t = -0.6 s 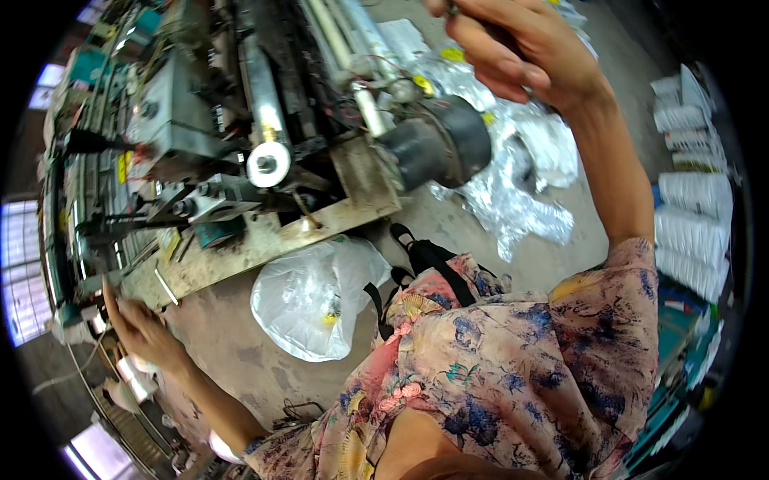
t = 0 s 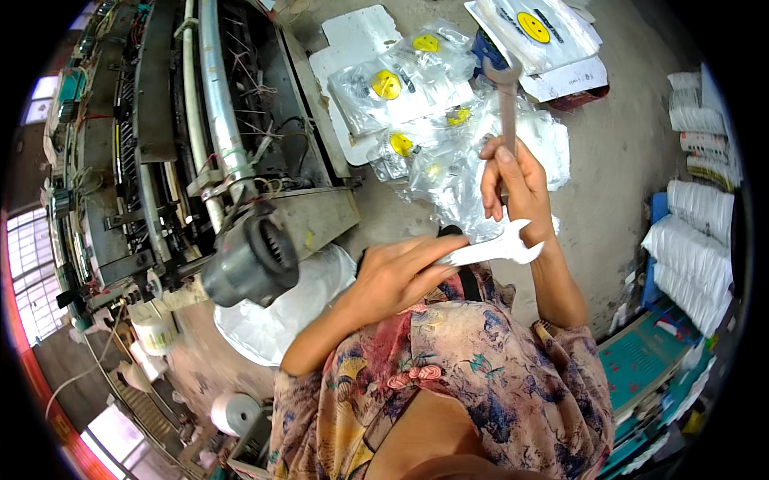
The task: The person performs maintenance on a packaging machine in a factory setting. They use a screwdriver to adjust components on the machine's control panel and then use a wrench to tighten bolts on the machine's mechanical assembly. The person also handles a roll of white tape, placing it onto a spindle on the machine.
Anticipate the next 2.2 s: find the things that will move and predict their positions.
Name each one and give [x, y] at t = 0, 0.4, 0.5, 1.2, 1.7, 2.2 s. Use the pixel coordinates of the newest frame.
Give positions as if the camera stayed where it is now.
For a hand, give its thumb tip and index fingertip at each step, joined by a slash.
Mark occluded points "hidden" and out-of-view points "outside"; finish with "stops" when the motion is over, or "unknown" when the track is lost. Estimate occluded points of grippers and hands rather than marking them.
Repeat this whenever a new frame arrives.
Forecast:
large silver open-end wrench: [487, 251] [613, 115] [606, 74] outside outside hidden
slim steel wrench: [507, 126] [545, 85] [536, 57] outside hidden hidden
left hand: [449, 276]/[460, 245] [597, 127]/[599, 108] [590, 83]/[588, 69] outside outside outside
right hand: [506, 148]/[485, 154] [544, 97]/[530, 91] [536, 69]/[523, 64] outside outside outside

